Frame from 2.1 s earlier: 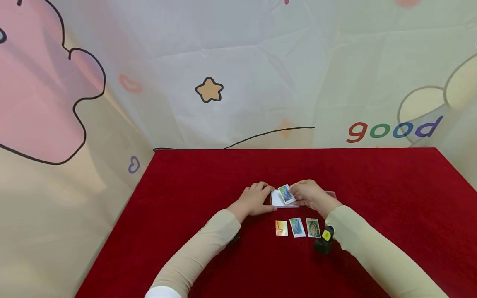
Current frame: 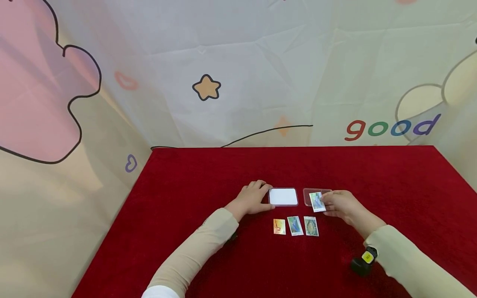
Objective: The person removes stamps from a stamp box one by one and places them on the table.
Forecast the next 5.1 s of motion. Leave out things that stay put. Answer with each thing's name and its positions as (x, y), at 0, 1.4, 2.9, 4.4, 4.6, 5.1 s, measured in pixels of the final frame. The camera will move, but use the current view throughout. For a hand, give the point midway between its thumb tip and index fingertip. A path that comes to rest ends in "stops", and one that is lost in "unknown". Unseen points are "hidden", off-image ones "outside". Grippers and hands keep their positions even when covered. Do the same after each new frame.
blue and green stamp: (317, 202) (326, 213) (331, 224) stops
right hand: (317, 196) (326, 207) (331, 216) (331, 217) (333, 217) (336, 218)

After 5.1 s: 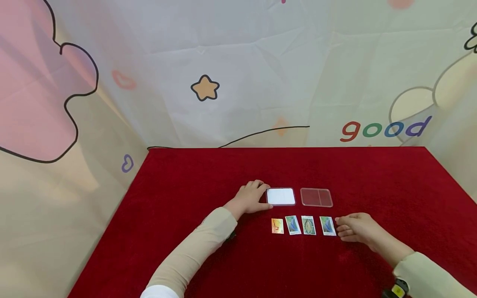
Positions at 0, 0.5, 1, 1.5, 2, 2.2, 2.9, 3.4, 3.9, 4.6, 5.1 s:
right hand: (333, 217) (333, 217) (332, 216) (333, 217) (335, 217) (336, 216) (332, 210) (328, 206) (322, 200) (312, 194) (308, 196)

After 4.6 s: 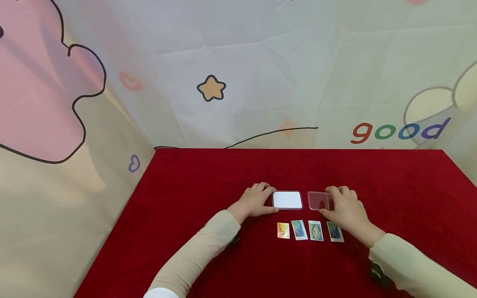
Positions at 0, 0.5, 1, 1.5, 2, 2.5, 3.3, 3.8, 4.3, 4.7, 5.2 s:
clear plastic box lid: (324, 201) (324, 201) (324, 201) (324, 200) (324, 201) (325, 201) (324, 200) (323, 199) (319, 199) (314, 197) (307, 197)
right hand: (320, 198) (316, 199) (317, 199) (316, 199) (318, 199) (321, 198) (320, 198) (318, 197) (316, 197) (310, 195) (304, 195)

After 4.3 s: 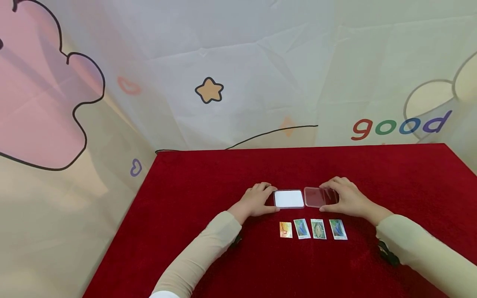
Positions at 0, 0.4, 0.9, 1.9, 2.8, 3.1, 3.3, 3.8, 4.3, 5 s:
clear plastic box lid: (320, 197) (315, 196) (309, 196) (294, 197) (290, 198) stops
right hand: (317, 195) (311, 194) (306, 194) (292, 195) (287, 196) (287, 195) (287, 195) (286, 195) (287, 194) (295, 195)

